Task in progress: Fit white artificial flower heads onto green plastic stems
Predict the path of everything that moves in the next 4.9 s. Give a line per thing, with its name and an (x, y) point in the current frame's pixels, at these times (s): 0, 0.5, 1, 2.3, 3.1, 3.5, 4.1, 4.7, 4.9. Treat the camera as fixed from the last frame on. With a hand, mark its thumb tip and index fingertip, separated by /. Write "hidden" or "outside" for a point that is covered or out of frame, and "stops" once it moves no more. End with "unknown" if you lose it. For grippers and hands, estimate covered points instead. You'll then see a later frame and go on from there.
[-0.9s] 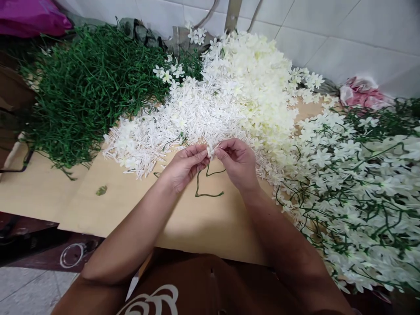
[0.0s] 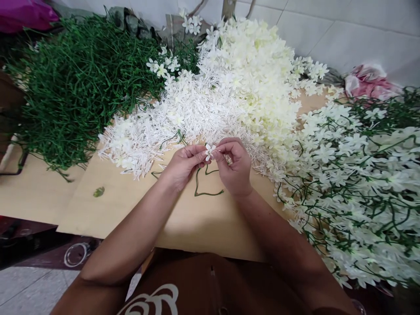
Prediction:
white artificial flower head: (210, 151) (210, 151) (215, 155) (220, 155) (217, 156) (216, 160) (215, 163) (217, 162) (216, 166)
left hand: (214, 153)/(208, 153) (214, 153)/(206, 153) (218, 157)/(211, 155) (214, 157)/(216, 161) (212, 154)/(208, 165) (212, 156)/(207, 168) (213, 160)/(207, 170) (218, 157)/(209, 170) (219, 159)/(210, 172)
right hand: (215, 151)/(217, 154) (214, 153)/(214, 157) (208, 159)/(218, 152) (221, 154)/(224, 156) (216, 157)/(223, 159) (213, 160)/(222, 161) (209, 163)/(219, 164) stops

